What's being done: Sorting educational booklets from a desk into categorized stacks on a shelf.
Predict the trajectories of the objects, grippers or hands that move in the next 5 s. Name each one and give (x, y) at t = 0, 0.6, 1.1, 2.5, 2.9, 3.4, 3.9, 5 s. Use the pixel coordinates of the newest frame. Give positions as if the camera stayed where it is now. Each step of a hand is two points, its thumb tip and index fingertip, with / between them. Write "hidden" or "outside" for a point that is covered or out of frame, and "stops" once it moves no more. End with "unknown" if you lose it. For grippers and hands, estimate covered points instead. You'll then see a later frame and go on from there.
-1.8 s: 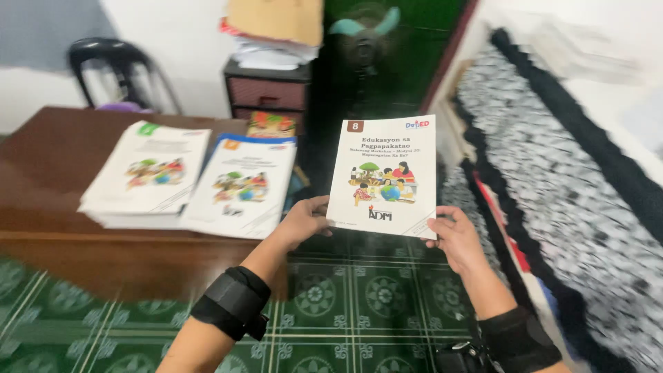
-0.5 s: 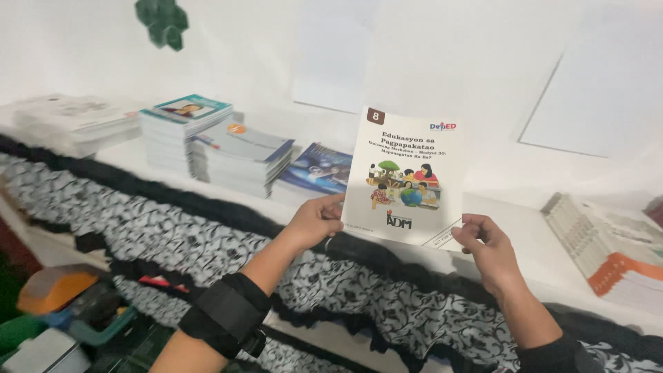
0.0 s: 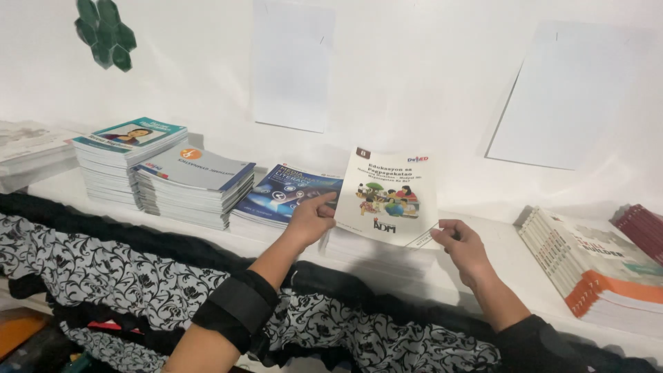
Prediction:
left hand: (334, 223)/(334, 194) (336, 219)/(339, 212) (335, 222)/(336, 216) (310, 225)/(314, 222) (201, 280)/(201, 276) outside unknown
right hand: (433, 233)/(438, 227) (433, 233)/(434, 234) (432, 245)/(433, 242) (403, 242)/(409, 226) (268, 277)/(268, 257) outside unknown

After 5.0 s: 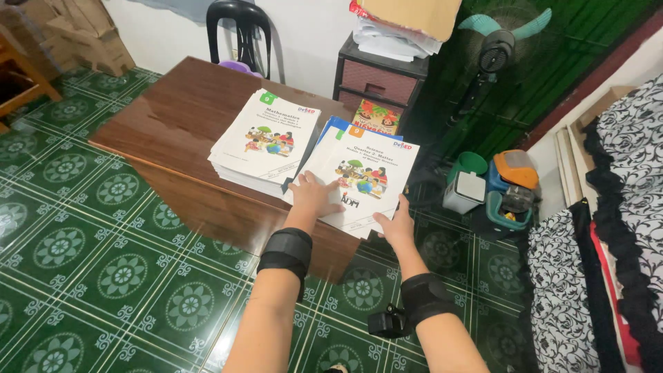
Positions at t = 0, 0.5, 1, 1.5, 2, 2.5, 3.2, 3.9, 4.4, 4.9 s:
white Science booklet with orange 9 tab: (358, 179) (367, 186) (378, 195) (406, 204) (533, 238) outside hidden hidden hidden hidden
left hand: (343, 211)/(337, 181) (341, 224)/(322, 182) (342, 231)/(333, 186) (351, 206)/(350, 204) (448, 244)/(457, 219) outside outside outside outside outside
right hand: (374, 215)/(400, 194) (391, 218)/(405, 206) (413, 230)/(415, 215) (442, 246)/(445, 228) (553, 296)/(562, 278) outside unknown

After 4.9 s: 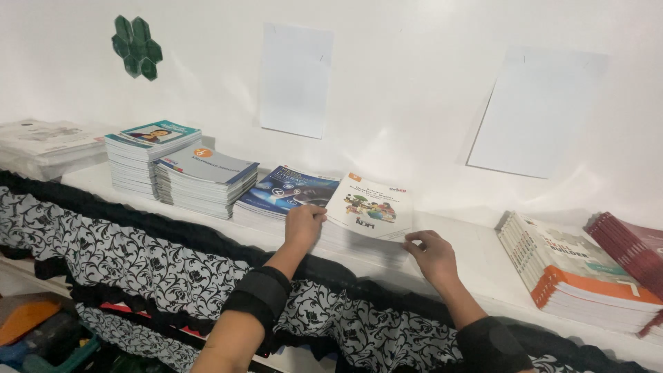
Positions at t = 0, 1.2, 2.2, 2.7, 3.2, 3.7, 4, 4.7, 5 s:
left hand: (325, 216)/(325, 209) (307, 222)/(307, 215) outside unknown
right hand: (404, 245)/(408, 239) (382, 241)/(382, 231) outside outside outside outside outside outside outside

